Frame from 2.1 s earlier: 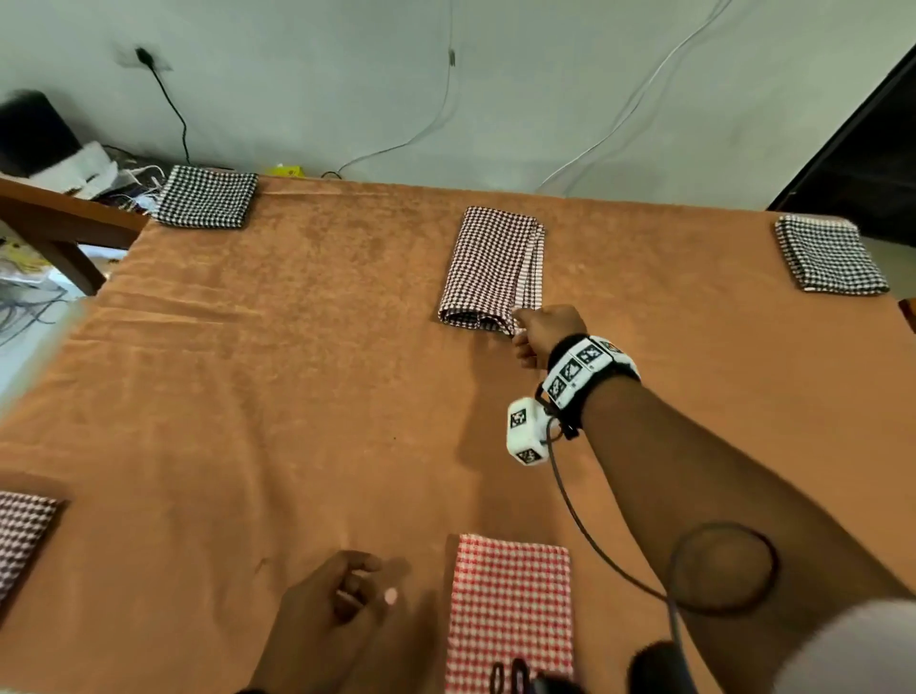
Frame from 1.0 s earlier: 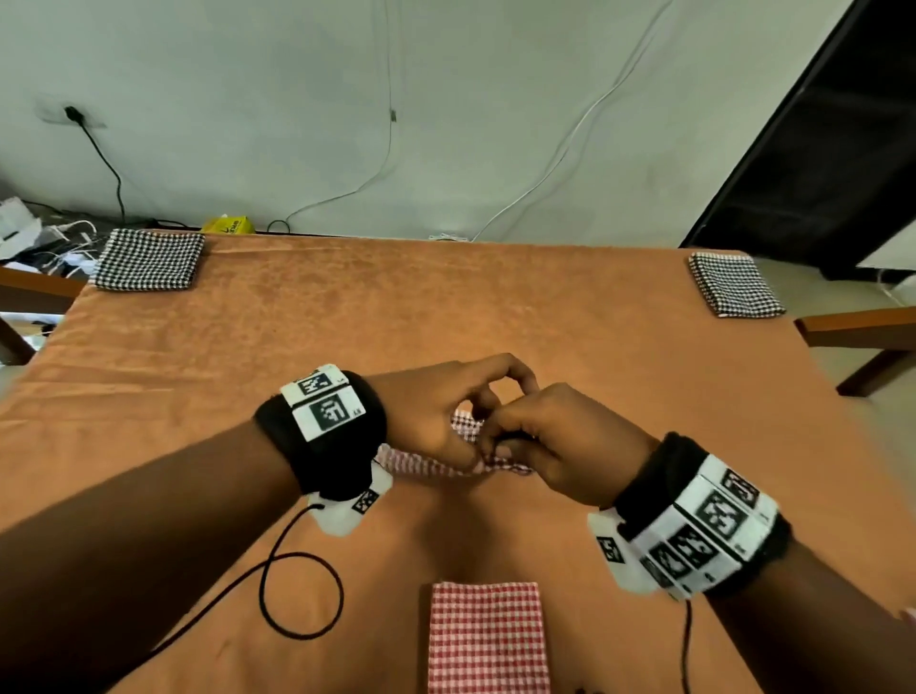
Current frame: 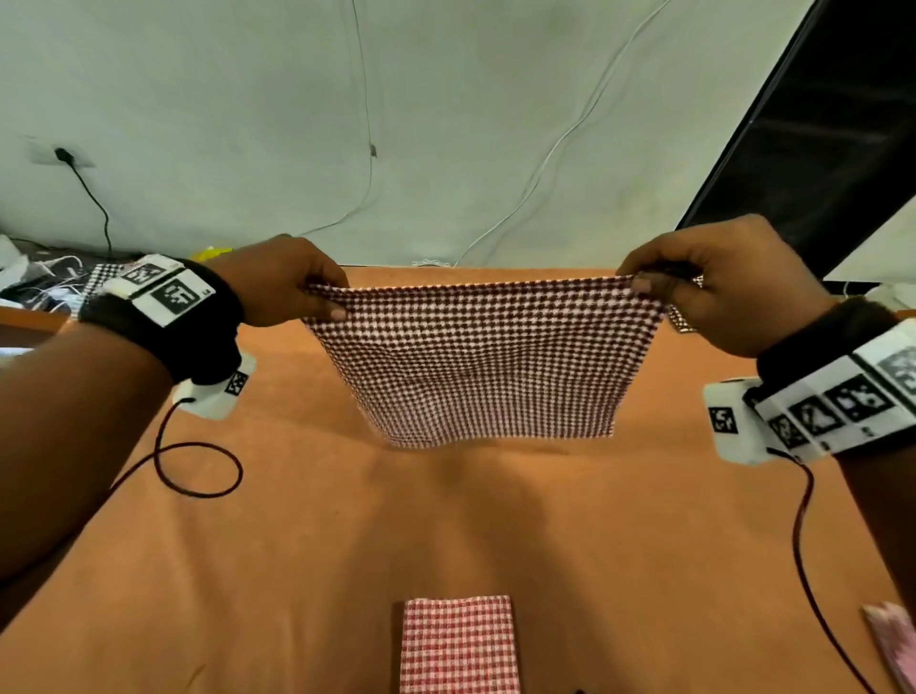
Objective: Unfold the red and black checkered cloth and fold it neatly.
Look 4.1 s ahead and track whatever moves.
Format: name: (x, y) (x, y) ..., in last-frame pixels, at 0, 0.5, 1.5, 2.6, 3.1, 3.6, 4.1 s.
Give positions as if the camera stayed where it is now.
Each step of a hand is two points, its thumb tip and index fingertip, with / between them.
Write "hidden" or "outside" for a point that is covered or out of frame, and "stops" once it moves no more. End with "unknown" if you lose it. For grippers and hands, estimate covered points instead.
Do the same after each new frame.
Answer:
dark red and black checkered cloth: (487, 358) (480, 283) (457, 425) (458, 427) (459, 426) (458, 433) (451, 442)
left hand: (344, 311)/(341, 313) (274, 206)/(268, 204) (258, 532)/(283, 517) (404, 467)/(396, 414) (399, 429)/(379, 373) (440, 409)/(435, 367) (354, 386)/(339, 345)
right hand: (636, 280)/(622, 271) (702, 181)/(693, 179) (634, 513)/(620, 505) (493, 449)/(509, 412) (510, 422)/(531, 387) (450, 397)/(462, 365) (554, 381)/(575, 354)

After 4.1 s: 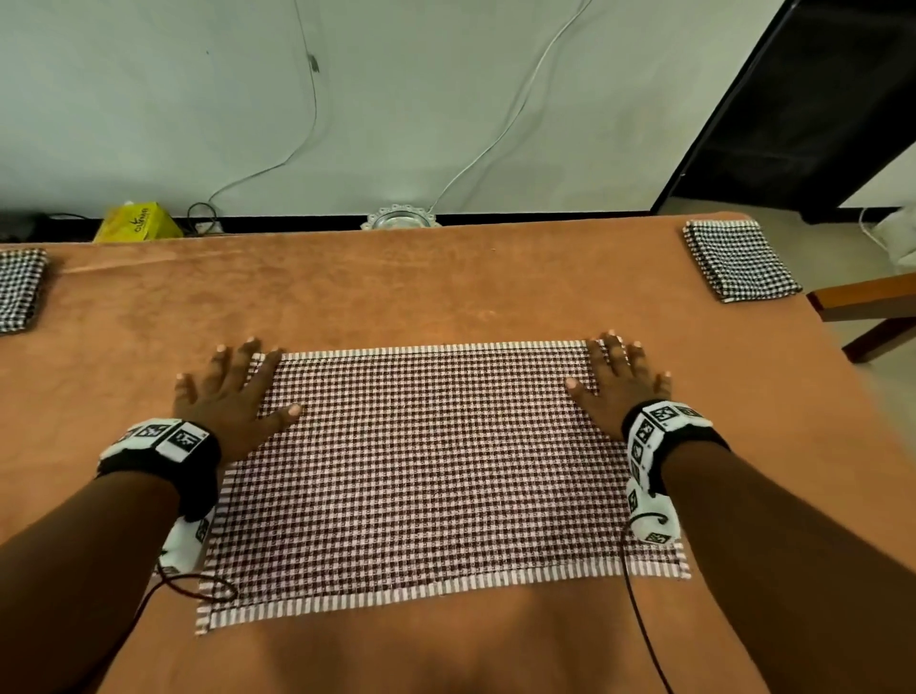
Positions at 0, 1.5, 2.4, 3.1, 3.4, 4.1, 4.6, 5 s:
dark red and black checkered cloth: (437, 472) (403, 458) (336, 475) (327, 459) (330, 473) (346, 472) stops
left hand: (299, 411)/(275, 350) (383, 390)/(379, 374) (257, 405)/(246, 374) (340, 599)/(347, 491) (314, 590)/(300, 489) (367, 499)/(368, 402) (273, 368)/(273, 329) (273, 368)/(263, 356)
right hand: (568, 383)/(593, 342) (395, 577)/(385, 554) (212, 624)/(219, 602) (332, 578)/(358, 496) (383, 554)/(410, 480) (363, 467)/(367, 407) (415, 370)/(425, 328) (430, 358)/(429, 349)

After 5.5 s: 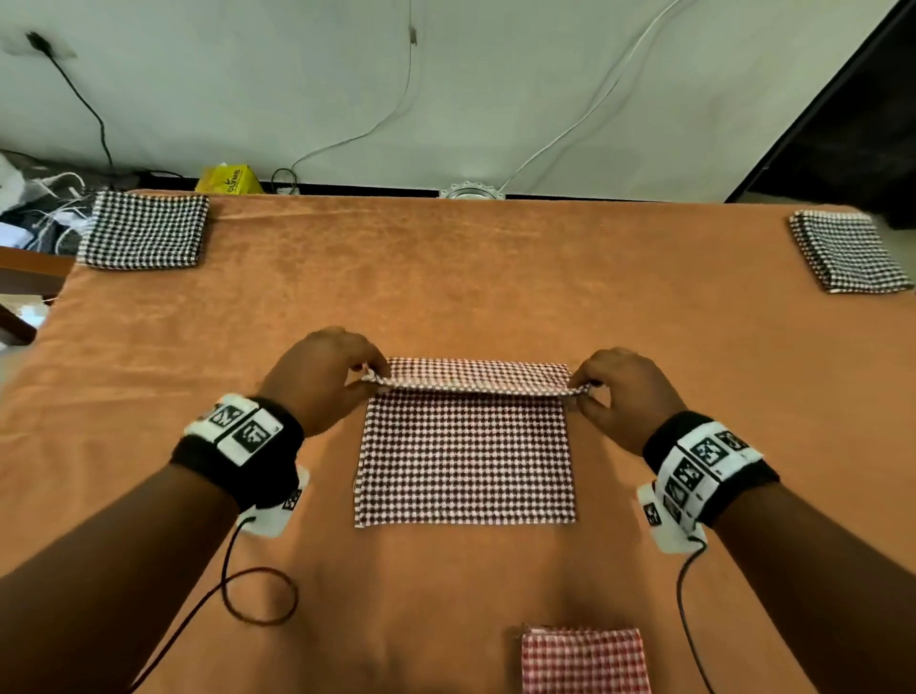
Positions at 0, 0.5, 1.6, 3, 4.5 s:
dark red and black checkered cloth: (467, 441) (466, 463) (463, 460) (413, 437) (406, 457)
left hand: (378, 392)/(383, 378) (362, 542)/(371, 522) (427, 499)/(417, 415) (401, 410)/(408, 396) (404, 504)/(372, 404)
right hand: (578, 402)/(573, 391) (581, 536)/(566, 520) (511, 464)/(530, 408) (379, 512)/(387, 465) (417, 466)/(444, 402)

